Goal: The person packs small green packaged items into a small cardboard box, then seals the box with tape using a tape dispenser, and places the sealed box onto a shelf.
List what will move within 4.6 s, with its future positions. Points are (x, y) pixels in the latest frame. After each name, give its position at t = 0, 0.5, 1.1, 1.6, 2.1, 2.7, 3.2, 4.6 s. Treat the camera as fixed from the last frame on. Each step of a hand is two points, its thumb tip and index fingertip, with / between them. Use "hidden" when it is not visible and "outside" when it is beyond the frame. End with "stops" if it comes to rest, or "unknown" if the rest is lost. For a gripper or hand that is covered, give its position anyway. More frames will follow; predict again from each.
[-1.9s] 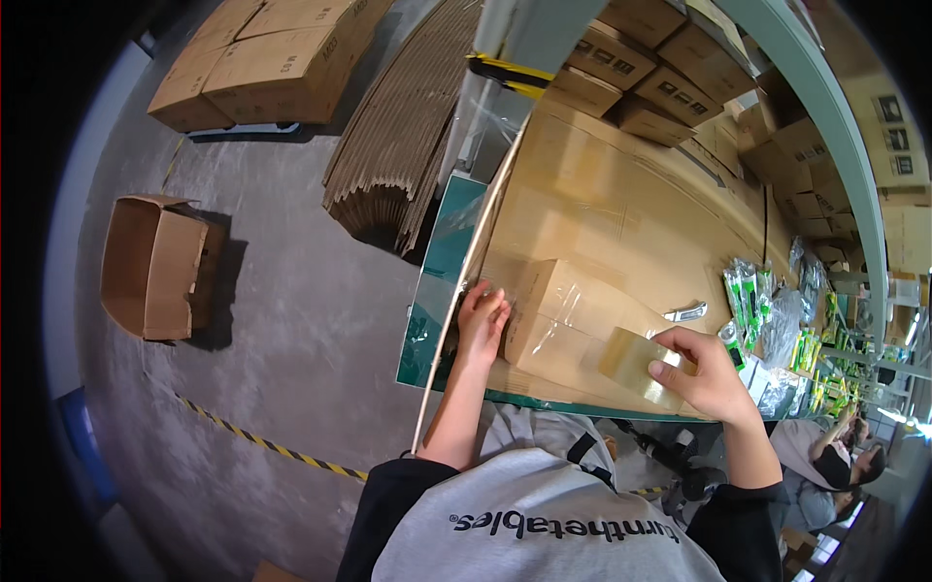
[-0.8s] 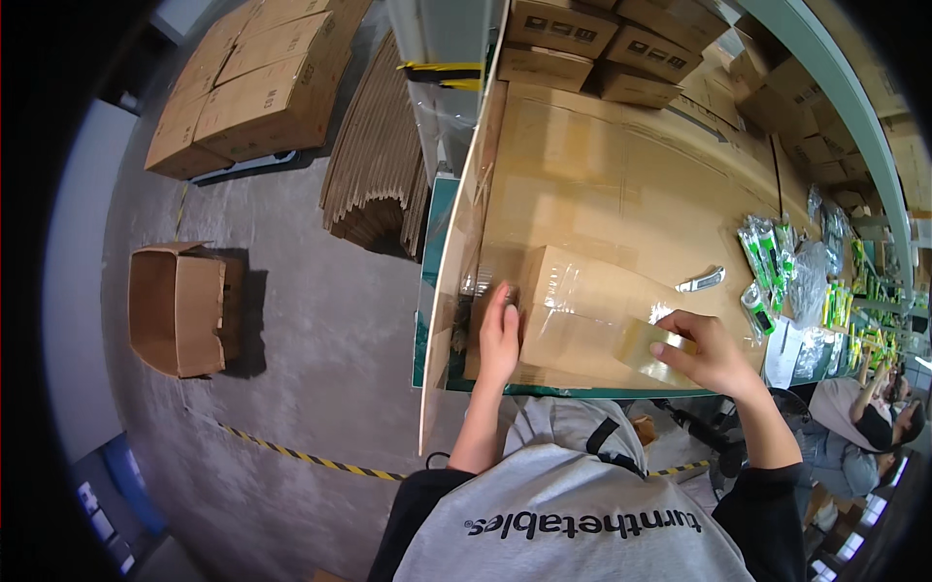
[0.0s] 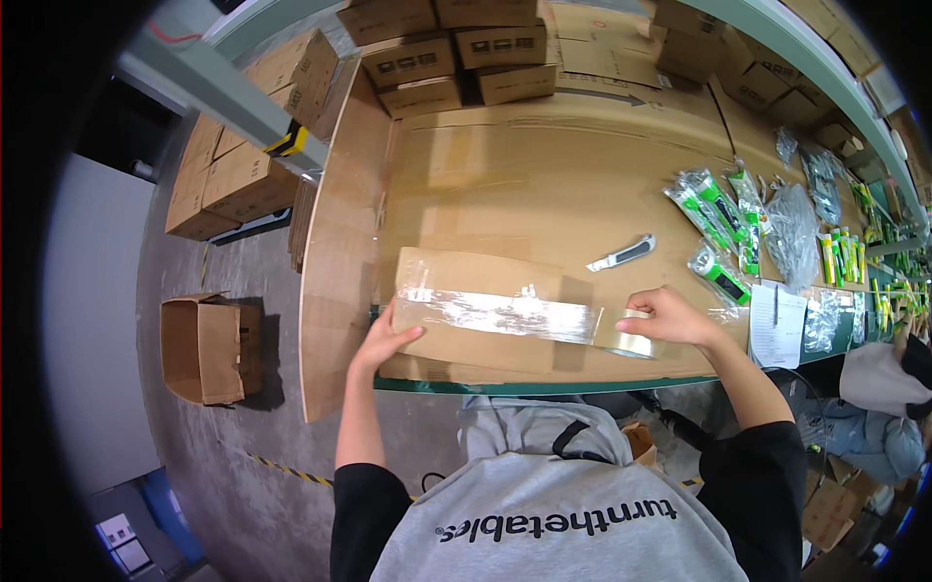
roll of clear packing tape: (626, 333) (633, 339) (626, 337) (629, 336) (637, 336) (642, 338) (645, 336) (693, 373)
silver and black utility knife: (623, 253) (623, 253) (623, 253) (623, 253) (623, 253) (621, 281) (624, 244) (658, 234)
left hand: (425, 331)/(408, 293) (413, 332)/(397, 302) (502, 299)/(469, 268) (586, 333)/(576, 301) (619, 334)/(627, 334) (627, 335)/(630, 339) (630, 334)/(635, 342) (549, 345)/(556, 307)
right hand: (621, 331)/(633, 320) (622, 334)/(633, 329) (612, 329)/(627, 327) (618, 330)/(632, 326) (630, 300)/(635, 295) (648, 278)/(632, 268) (646, 251)/(636, 234) (689, 373)/(693, 358)

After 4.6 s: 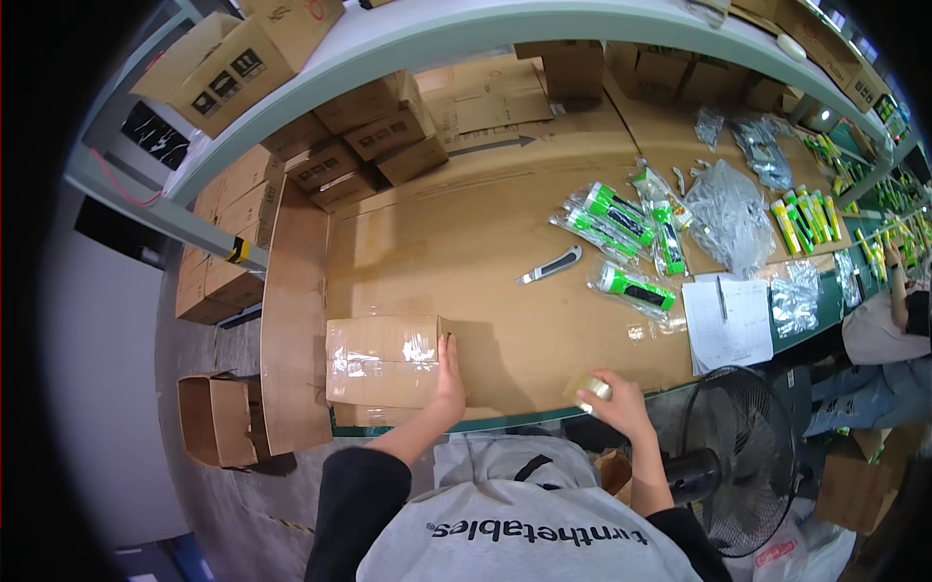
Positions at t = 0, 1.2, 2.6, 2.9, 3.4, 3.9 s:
roll of clear packing tape: (591, 393) (520, 319) stops
left hand: (462, 386)/(464, 352) (417, 399)/(397, 368) (402, 407)/(396, 385) (394, 399)/(394, 379) (404, 365)/(400, 336) (346, 357)/(325, 338)
right hand: (584, 394)/(596, 377) (503, 338)/(511, 316) (355, 343)/(357, 321) (379, 334)/(380, 309) (414, 339)/(423, 314) (392, 357)/(398, 315)

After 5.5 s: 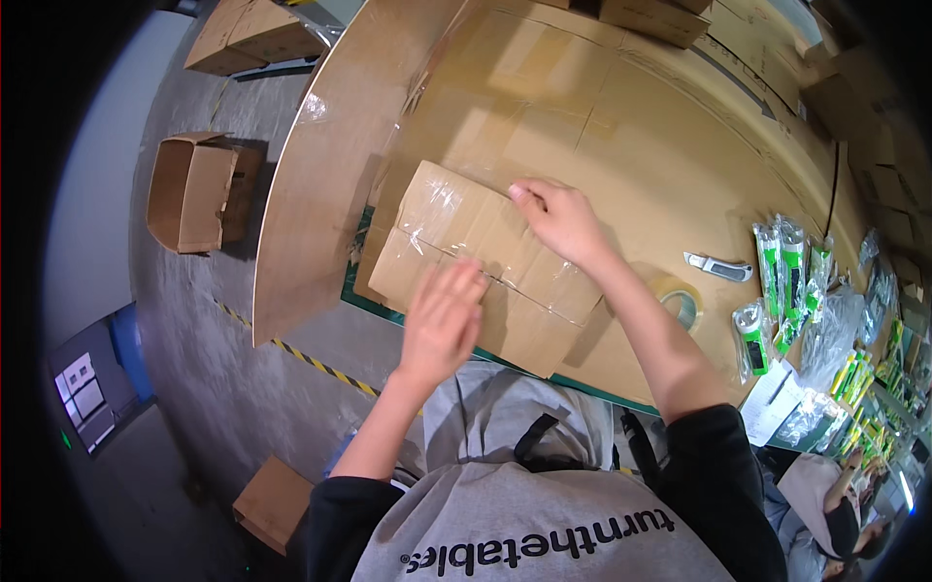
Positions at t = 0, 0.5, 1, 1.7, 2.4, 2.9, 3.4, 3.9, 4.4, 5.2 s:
small taped cardboard box: (486, 268) (495, 266) (495, 266) (490, 270) (483, 278) (519, 222) (598, 18) outside outside hidden
left hand: (478, 311)/(484, 280) (406, 202)/(376, 165) (416, 202)/(410, 190) (417, 204)/(427, 199) (387, 231)/(397, 226) (377, 237)/(395, 215) (453, 107)/(465, 92) outside unknown
right hand: (521, 186)/(518, 193) (478, 249)/(482, 203) (521, 238)/(547, 200) (480, 227)/(507, 185) (556, 369)/(544, 341) (629, 335)/(642, 285) (715, 148)/(676, 99) unknown

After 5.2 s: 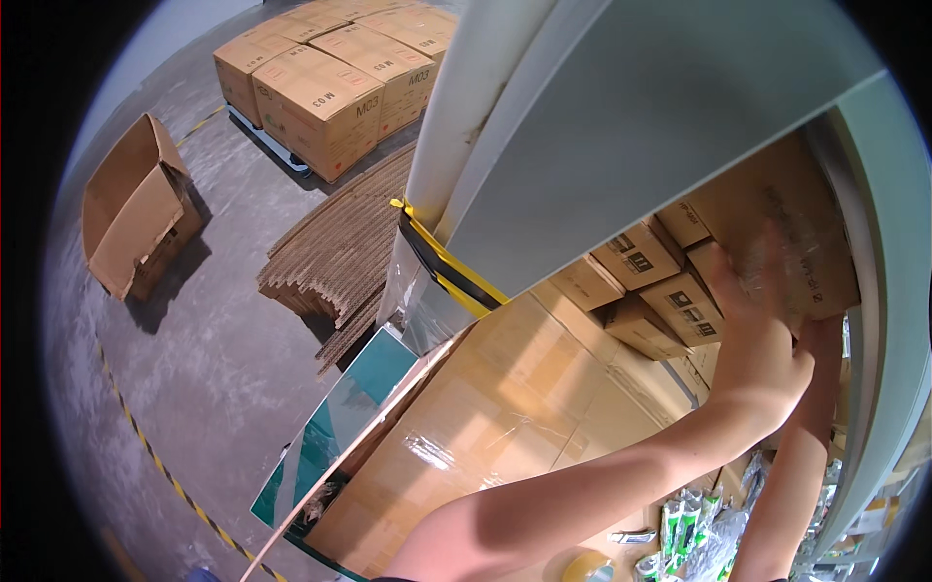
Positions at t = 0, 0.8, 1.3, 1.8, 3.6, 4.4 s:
small taped cardboard box: (772, 233) (759, 256) (784, 248) (798, 269) (805, 385) hidden
left hand: (793, 320)/(755, 220) (759, 222)/(646, 170) (789, 295)/(738, 231) (791, 303)/(760, 248) (765, 441)/(773, 386) (698, 412)/(685, 398)
right hand: (818, 300)/(799, 239) (815, 250)/(789, 236) (841, 319)/(824, 298) unknown

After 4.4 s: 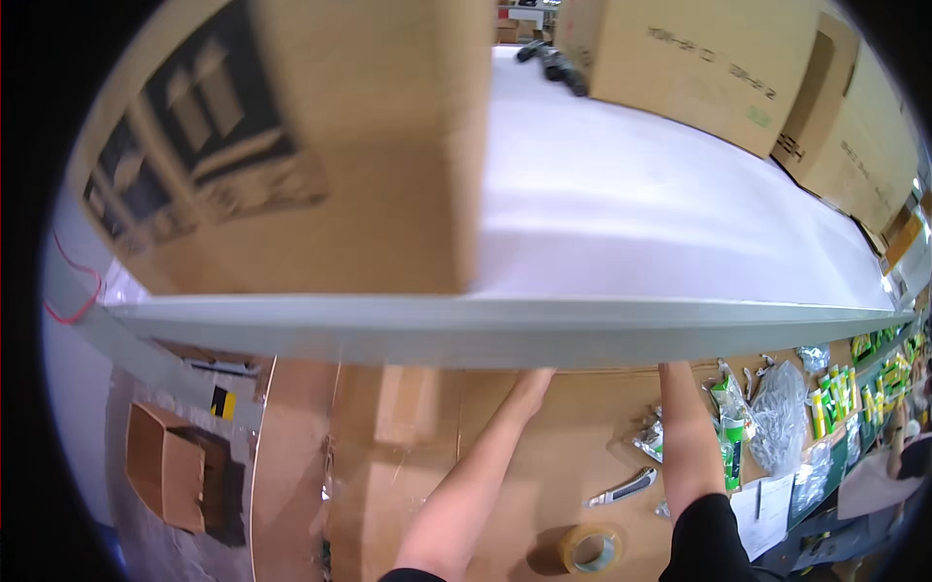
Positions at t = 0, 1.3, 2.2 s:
right hand: (649, 301)/(643, 298) outside outside

